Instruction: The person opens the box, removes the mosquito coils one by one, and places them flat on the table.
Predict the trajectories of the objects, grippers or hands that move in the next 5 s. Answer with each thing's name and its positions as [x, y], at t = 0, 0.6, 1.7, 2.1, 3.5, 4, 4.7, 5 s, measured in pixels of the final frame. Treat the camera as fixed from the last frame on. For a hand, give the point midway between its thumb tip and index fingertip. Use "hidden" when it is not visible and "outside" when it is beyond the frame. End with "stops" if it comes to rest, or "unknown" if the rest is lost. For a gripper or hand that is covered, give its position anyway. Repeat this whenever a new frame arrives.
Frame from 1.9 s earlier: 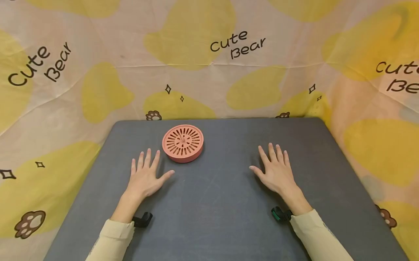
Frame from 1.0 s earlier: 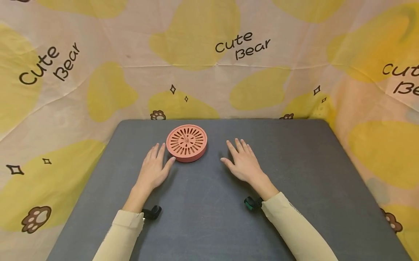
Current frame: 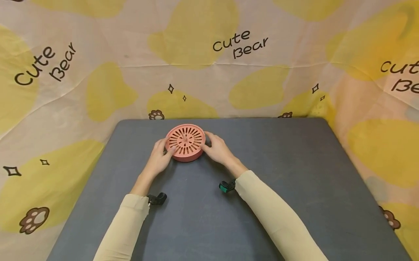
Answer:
round pink box base: [185, 146] [186, 146] [191, 149] [195, 150] [213, 153] [219, 155] [225, 159] [226, 160]
pink slotted lid: [185, 140] [185, 141] [191, 143] [196, 144] [213, 147] [218, 150] [225, 154] [226, 155]
left hand: [169, 141] [168, 142] [171, 144] [176, 144] [194, 148] [200, 151] [206, 155] [207, 156]
right hand: [199, 138] [197, 140] [202, 142] [207, 143] [225, 148] [231, 150] [238, 155] [240, 156]

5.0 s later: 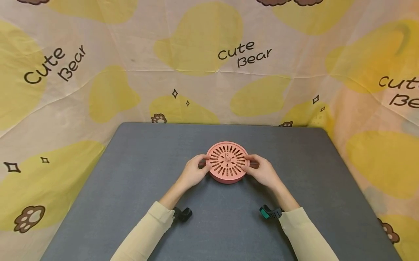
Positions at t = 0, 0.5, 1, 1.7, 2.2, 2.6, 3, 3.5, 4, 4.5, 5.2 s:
pink slotted lid: [228, 160] [228, 160] [227, 160] [226, 160] [227, 160] [227, 160] [232, 159] [244, 156] [257, 153] [260, 145] [257, 140]
right hand: [241, 162] [243, 157] [232, 152] [222, 155] [222, 155] [222, 155] [229, 153] [241, 151] [256, 146] [259, 138] [256, 132]

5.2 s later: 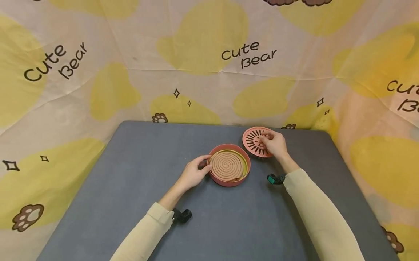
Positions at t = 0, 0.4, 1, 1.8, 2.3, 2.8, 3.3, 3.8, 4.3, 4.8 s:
right hand: [259, 135] [256, 136] [260, 134] [250, 138] [235, 145] [226, 148] [221, 152] stops

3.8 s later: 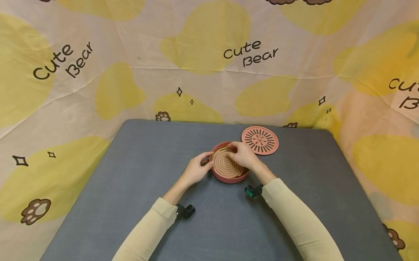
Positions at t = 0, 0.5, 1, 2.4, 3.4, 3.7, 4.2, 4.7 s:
tan spiral mosquito coil: [228, 163] [229, 163] [229, 163] [231, 162] [259, 154] [271, 153] [285, 152] [297, 153]
right hand: [223, 151] [224, 151] [225, 151] [230, 150] [262, 141] [275, 141] [290, 142] [302, 143]

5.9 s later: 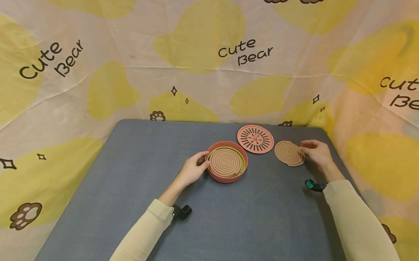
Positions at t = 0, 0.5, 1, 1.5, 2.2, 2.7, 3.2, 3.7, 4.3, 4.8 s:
right hand: [298, 145] [286, 143] [269, 143] [255, 143] [238, 145] [229, 147] [221, 148] [219, 150] stops

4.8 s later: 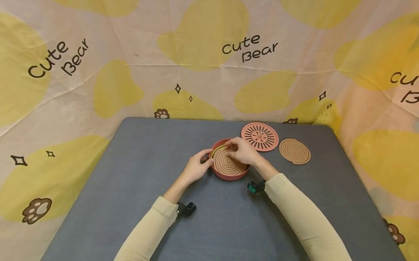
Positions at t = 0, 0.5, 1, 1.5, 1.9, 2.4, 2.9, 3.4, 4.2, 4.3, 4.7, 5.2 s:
tan spiral mosquito coil: [229, 161] [229, 161] [230, 161] [230, 159] [232, 157] [242, 156] [256, 158] [274, 162] [303, 168] [307, 168] [320, 169] [326, 171]
right hand: [223, 150] [224, 149] [224, 150] [226, 147] [230, 144] [240, 143] [255, 144] [275, 149] [306, 155] [311, 156] [326, 158] [332, 161]

